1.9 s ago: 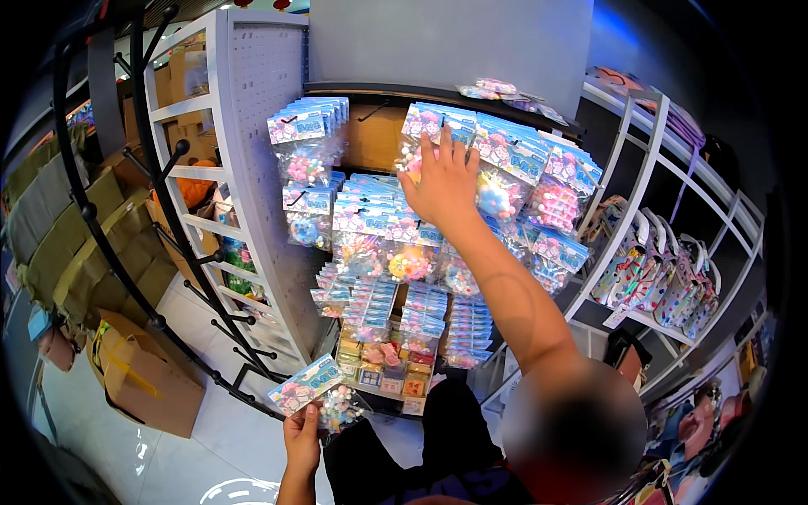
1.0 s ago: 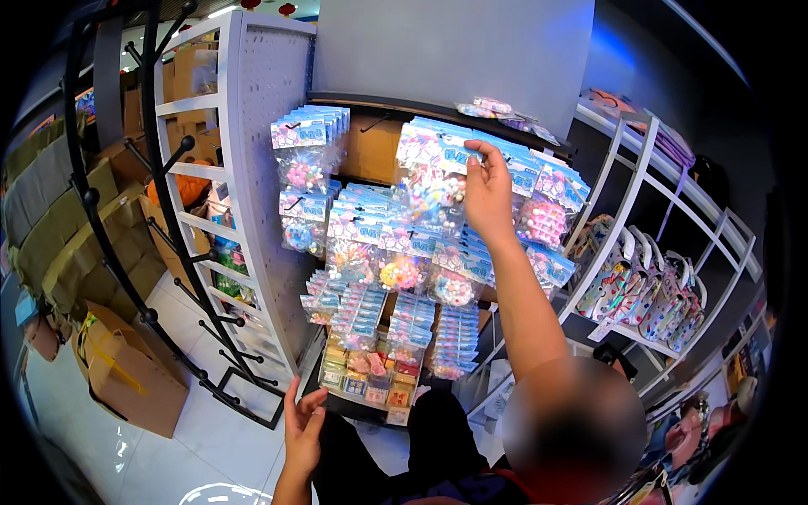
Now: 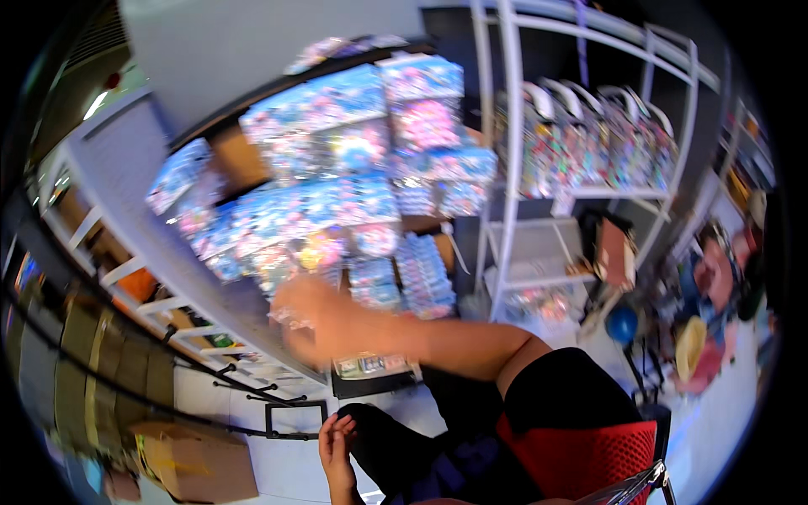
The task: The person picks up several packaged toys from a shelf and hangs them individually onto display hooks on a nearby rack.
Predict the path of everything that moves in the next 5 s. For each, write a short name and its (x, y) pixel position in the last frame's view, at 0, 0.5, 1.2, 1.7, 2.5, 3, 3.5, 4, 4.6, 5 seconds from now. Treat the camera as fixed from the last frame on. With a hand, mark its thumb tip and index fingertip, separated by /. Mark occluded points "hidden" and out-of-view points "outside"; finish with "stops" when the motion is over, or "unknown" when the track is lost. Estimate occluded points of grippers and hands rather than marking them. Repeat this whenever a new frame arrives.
left hand: (336, 432)/(336, 414) (368, 430)/(404, 425) (406, 416)/(428, 400) (427, 427)/(452, 408) (380, 399)/(395, 392) (441, 404)/(429, 393) (430, 434)/(430, 416) (444, 429)/(418, 427) (445, 413)/(426, 409) (421, 434)/(420, 416)
right hand: (299, 328)/(281, 294) (399, 465)/(394, 455) (418, 453)/(416, 431) (430, 463)/(420, 449) (382, 418)/(377, 417) (408, 391)/(380, 395) (402, 423)/(387, 443) (401, 401)/(378, 431) (404, 414)/(379, 411) (389, 421)/(372, 434)

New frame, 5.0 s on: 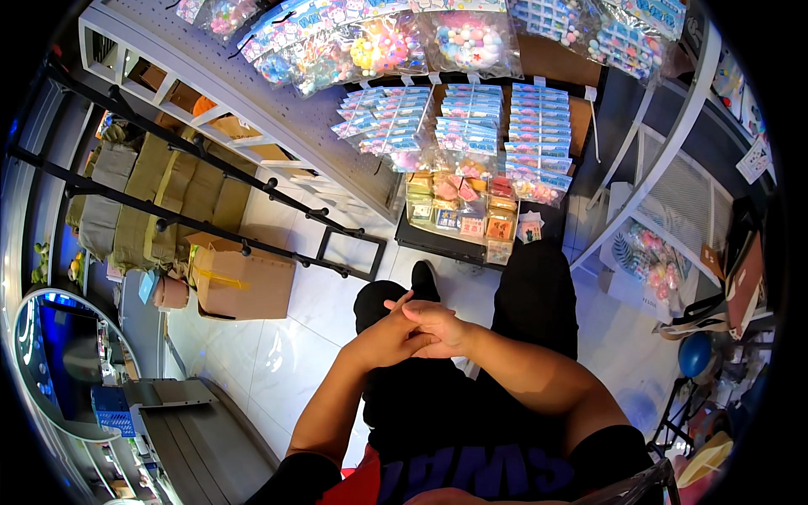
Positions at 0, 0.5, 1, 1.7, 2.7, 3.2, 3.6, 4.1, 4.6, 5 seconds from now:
left hand: (432, 342)/(444, 318) (428, 336)/(434, 320) (435, 335)/(426, 323) (414, 330)/(413, 324) (382, 322)/(377, 321) (382, 324)/(377, 320) (401, 337)/(393, 337) (409, 351)/(399, 347) (411, 353)/(411, 351) (414, 349)/(398, 352)
right hand: (404, 306)/(383, 311) (405, 307)/(386, 331) (412, 295)/(388, 339) (402, 299)/(378, 337) (391, 310)/(389, 336) (394, 304)/(385, 329) (398, 318)/(388, 346) (399, 326)/(398, 356) (401, 329)/(400, 358) (397, 337)/(398, 367)

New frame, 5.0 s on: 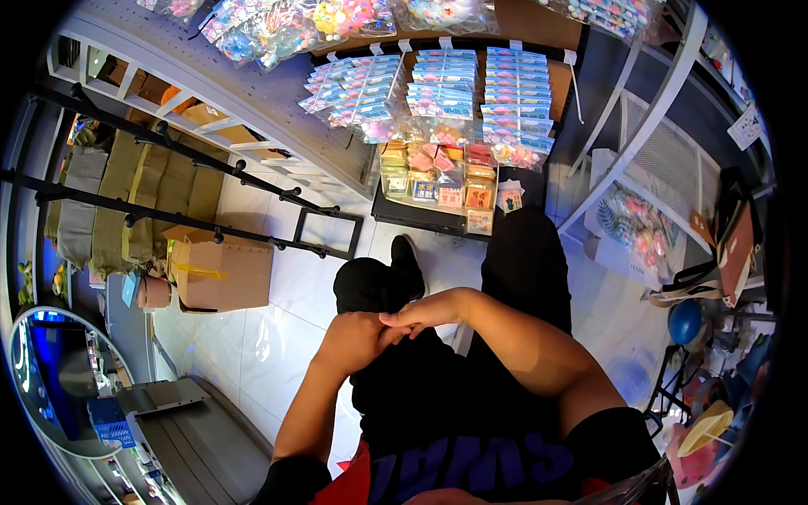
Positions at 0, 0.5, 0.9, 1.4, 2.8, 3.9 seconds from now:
toy bead packet with yellow and pink flower: hidden hidden hidden hidden (645, 236) (587, 283)
left hand: (399, 326)/(382, 331) (402, 327)/(406, 326) (526, 307)/(521, 301) (589, 303)/(582, 301) (598, 281)/(594, 281) (590, 274)/(584, 277)
right hand: (380, 315)/(384, 346) (392, 309)/(410, 332) (532, 319)/(542, 341) (598, 308)/(590, 314) (655, 244)/(656, 226) (620, 210)/(628, 195)

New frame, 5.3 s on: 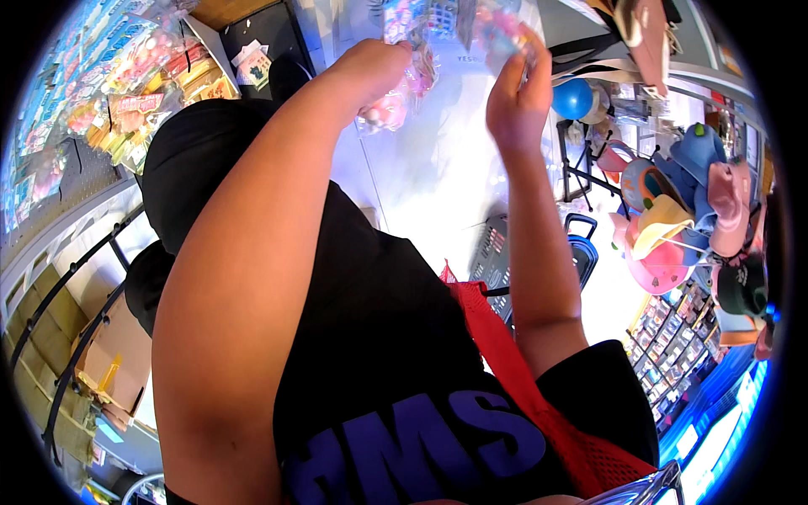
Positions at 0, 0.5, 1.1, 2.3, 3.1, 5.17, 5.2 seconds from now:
toy bead packet with bright pink ring: (497, 32) (395, 48) (351, 97) hidden hidden hidden hidden
toy bead packet with pastel blue beads: (407, 28) (499, 55) hidden hidden hidden hidden hidden
toy bead packet with pale pink and white pieces: (407, 78) outside (199, 87) hidden hidden hidden hidden
left hand: (413, 49)/(399, 74) (360, 15)/(428, 34) (325, 95)/(351, 87) unknown
right hand: (511, 50)/(513, 26) (430, 159)/(420, 115) (361, 138)/(406, 68) unknown

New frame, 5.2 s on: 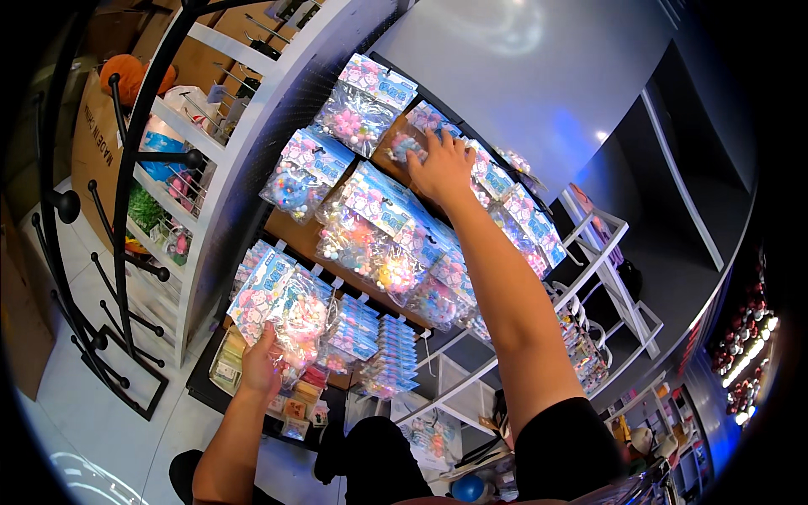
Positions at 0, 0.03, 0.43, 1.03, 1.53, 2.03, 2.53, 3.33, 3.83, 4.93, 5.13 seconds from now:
toy bead packet with pale pink and white pieces: (292, 314) (291, 315) (288, 312) (391, 222) (445, 160) (419, 136) (423, 139) (408, 147) (408, 147) hidden hidden
toy bead packet with yellow and pink flower: (254, 280) (253, 280) (273, 301) (306, 333) (300, 331) (299, 334) (295, 332) (310, 330) (441, 174) (411, 131) (416, 133)
left hand: (266, 319)/(284, 325) (266, 320)/(283, 326) (269, 326)/(284, 322) (278, 325)/(305, 327) (279, 324)/(303, 321) (277, 323)/(301, 324) (277, 322)/(300, 326) (290, 329)/(298, 316) (297, 331)/(300, 317) (309, 349)/(310, 350) (311, 350)/(313, 350)
right hand: (412, 153)/(433, 131) (410, 151)/(430, 129) (352, 211)/(358, 200) (416, 213)/(434, 175) (468, 151)/(486, 133) (417, 152)/(432, 135) (410, 149)/(428, 132) (344, 317)/(351, 276) (462, 172)/(473, 147) (392, 137)/(417, 113) (394, 142)/(416, 123)

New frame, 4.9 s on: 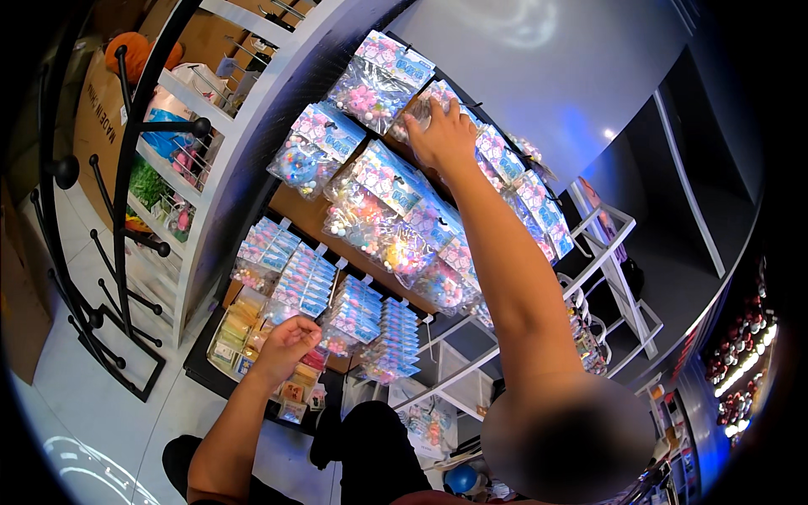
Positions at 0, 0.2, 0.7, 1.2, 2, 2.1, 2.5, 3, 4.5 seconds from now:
toy bead packet with yellow and pink flower: (428, 114) (432, 117) (446, 140) hidden hidden hidden hidden hidden hidden
toy bead packet with white, gold and red beads: hidden hidden hidden (427, 421) (427, 421) (427, 421) (423, 422) (431, 420) (459, 421)
left hand: (314, 331)/(315, 332) (316, 332)/(318, 331) (362, 371)/(366, 376) (422, 444)/(437, 453) (432, 412)/(435, 419) (433, 412)/(435, 418) unknown
right hand: (409, 119)/(434, 97) (410, 124)/(432, 107) (435, 437)/(423, 435) (421, 467)/(398, 465) (407, 439)/(427, 417) (405, 438)/(422, 418) (409, 437)/(416, 424) (422, 440)/(424, 426) (424, 455)/(430, 439)

